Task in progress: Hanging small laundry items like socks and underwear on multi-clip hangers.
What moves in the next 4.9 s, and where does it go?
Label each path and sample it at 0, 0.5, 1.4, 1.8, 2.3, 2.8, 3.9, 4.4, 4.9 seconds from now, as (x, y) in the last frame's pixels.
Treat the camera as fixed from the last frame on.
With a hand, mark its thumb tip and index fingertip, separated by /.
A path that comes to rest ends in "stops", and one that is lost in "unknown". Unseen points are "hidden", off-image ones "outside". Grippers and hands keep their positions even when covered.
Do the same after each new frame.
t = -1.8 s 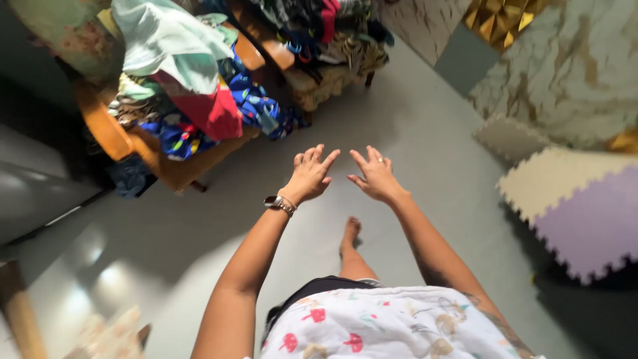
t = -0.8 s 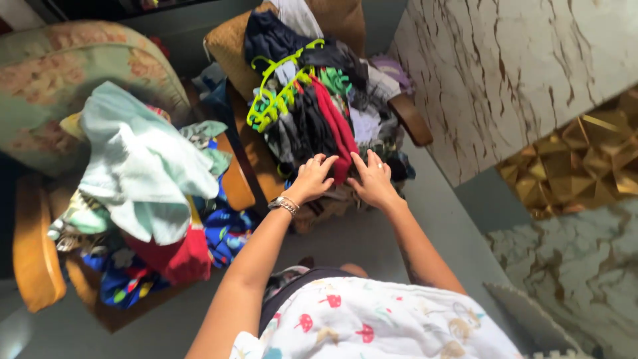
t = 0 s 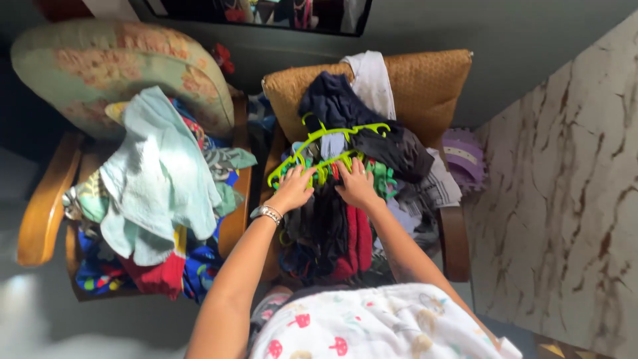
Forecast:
lime green multi-clip hanger: (321, 155) (323, 167) (336, 117) (301, 108) (167, 99) (260, 131) (373, 154) stops
black sock pair with white markings: hidden hidden (259, 183) (238, 178) (39, 178) (136, 179) (311, 162) (273, 130) (307, 136)
left hand: (312, 190)/(315, 168) (303, 169)/(293, 162) (255, 118)/(242, 88) (231, 153)/(233, 118) (36, 168)/(50, 115) (132, 189)/(152, 160) (302, 167)/(308, 156) (277, 151)/(271, 126) (287, 126)/(301, 135)
right hand: (336, 190)/(338, 160) (351, 192)/(361, 167) (408, 105)/(418, 106) (377, 97)/(399, 111) (165, 87)/(186, 97) (260, 143)/(277, 149) (347, 133)/(327, 134) (333, 116)/(311, 135) (310, 157)/(305, 145)

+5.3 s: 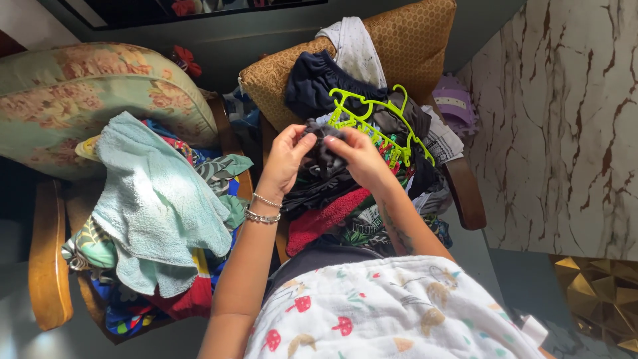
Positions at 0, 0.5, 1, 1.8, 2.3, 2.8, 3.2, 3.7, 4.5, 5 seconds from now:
lime green multi-clip hanger: (379, 124) (379, 124) (379, 124) (379, 124) (379, 124) (379, 124) (379, 124) (379, 124) (379, 124) (381, 110)
black sock pair with white markings: (323, 145) (323, 136) (314, 143) (330, 151) (294, 169) (217, 202) (138, 173) (243, 151) stops
gray sock pair: hidden hidden hidden hidden hidden hidden hidden hidden (352, 156) (355, 172)
left hand: (313, 136)/(314, 132) (324, 155)/(319, 141) (297, 142)/(295, 141) (318, 134)/(318, 132) (305, 181)/(292, 159) (198, 193)/(206, 186) (127, 182)/(137, 181) (281, 177)/(282, 167) (362, 157)/(352, 156) (362, 154)/(364, 151)
right hand: (329, 140)/(326, 138) (325, 144)/(322, 136) (330, 140)/(323, 131) (346, 136)/(332, 133) (302, 151)/(296, 156) (219, 187)/(219, 186) (220, 188)/(220, 185) (285, 185)/(284, 182) (377, 145)/(372, 147) (370, 118)/(356, 121)

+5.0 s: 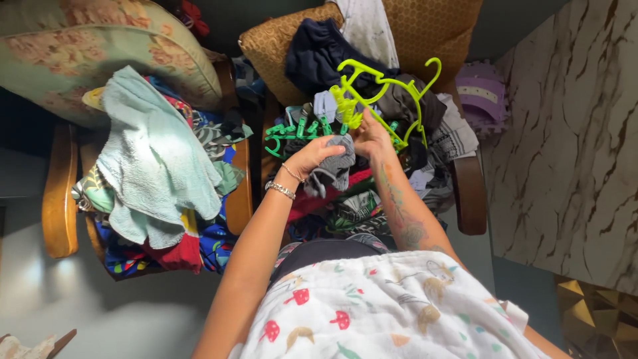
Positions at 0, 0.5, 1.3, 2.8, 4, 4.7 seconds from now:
gray sock pair: (334, 165) (320, 118) (318, 116) (292, 134) (365, 124) (327, 124)
left hand: (343, 146)/(348, 143) (318, 129)/(320, 110) (285, 108)/(302, 100) (270, 94)/(272, 92) (322, 146)/(307, 121) (320, 126)/(301, 123)
right hand: (368, 106)/(352, 108) (325, 125)/(324, 107) (347, 107)/(328, 98) (323, 157)/(333, 158) (375, 124)/(381, 111) (337, 139)/(341, 132)

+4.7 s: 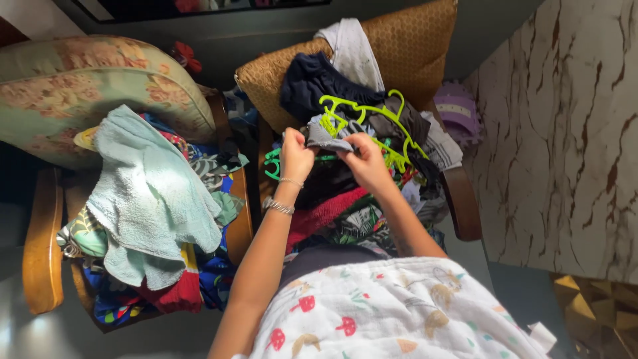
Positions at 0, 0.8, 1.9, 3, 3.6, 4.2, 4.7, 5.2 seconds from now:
gray sock pair: (327, 140) (350, 133) (359, 133) (345, 152) (351, 153) (347, 150) (353, 142) (349, 154)
left hand: (319, 143)/(301, 141) (327, 157)/(338, 146) (345, 166)/(350, 163) (341, 129)/(349, 112) (338, 129)/(340, 123) (335, 145)/(347, 133) (351, 166)/(352, 155) (361, 181)/(357, 176)
right hand: (338, 152)/(341, 145) (369, 123)/(364, 111) (369, 116)/(363, 117) (359, 126)/(357, 112) (359, 134)/(361, 120) (362, 129)/(349, 133) (361, 131)/(362, 129) (351, 140)/(358, 131)

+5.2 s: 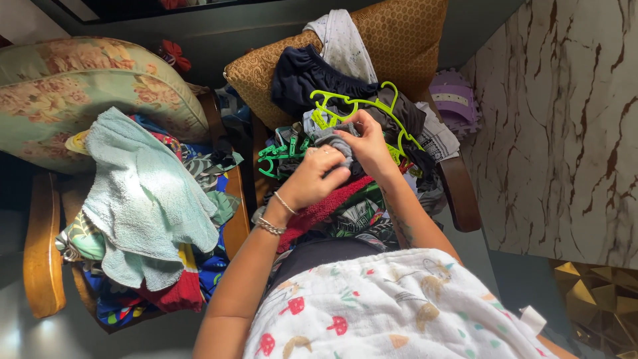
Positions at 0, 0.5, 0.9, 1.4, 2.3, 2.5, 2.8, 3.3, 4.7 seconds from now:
gray sock pair: (335, 148) (327, 158) (322, 134) (321, 139) (331, 155) (284, 151) (321, 149) (288, 170) hidden
left hand: (346, 175)/(342, 170) (318, 157)/(317, 148) (315, 133)/(315, 134) (318, 138)/(320, 136) (329, 139)/(317, 143) (281, 130)/(280, 138) (308, 135)/(306, 144) (287, 153)/(282, 148) (293, 154)/(295, 144)
right hand: (337, 133)/(344, 124) (333, 158)/(330, 146) (336, 136)/(337, 131) (322, 153)/(321, 146) (357, 142)/(342, 144) (401, 121)/(398, 128) (317, 150)/(314, 139) (290, 158)/(290, 161) (290, 150)/(289, 147)

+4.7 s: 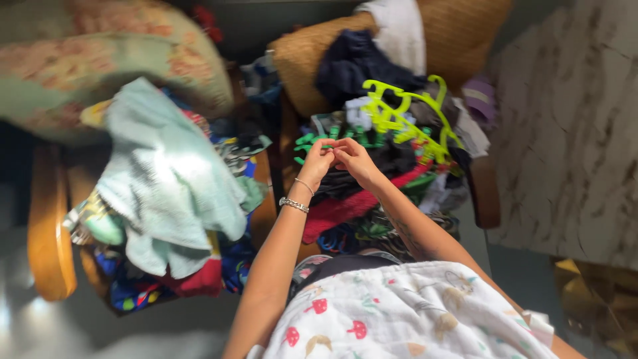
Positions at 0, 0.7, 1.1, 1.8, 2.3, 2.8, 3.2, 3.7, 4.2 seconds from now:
lime green multi-clip hanger: (411, 116) (411, 116) (420, 115) (578, 117) stops
dark charcoal sock: hidden (396, 151) (398, 159) (393, 116) (378, 109) (396, 98) (402, 100) (398, 103) (386, 107)
dark charcoal sock: hidden (402, 155) (406, 161) (431, 102) (430, 103) (436, 99) (416, 98) (430, 106) (439, 82)
left hand: (334, 152)/(336, 141) (397, 148)/(386, 140) (413, 142)/(405, 137) (400, 87)/(397, 84) (358, 65)/(362, 64) (375, 67)/(379, 67) (416, 97)/(399, 64) (399, 88)/(397, 67) (384, 83)/(377, 85)
right hand: (335, 150)/(332, 146) (428, 145)/(419, 146) (415, 123)/(396, 130) (446, 88)/(417, 96) (458, 78)/(445, 74) (439, 90)/(419, 94) (405, 103)/(397, 96) (437, 102)/(417, 91) (426, 85)/(421, 89)

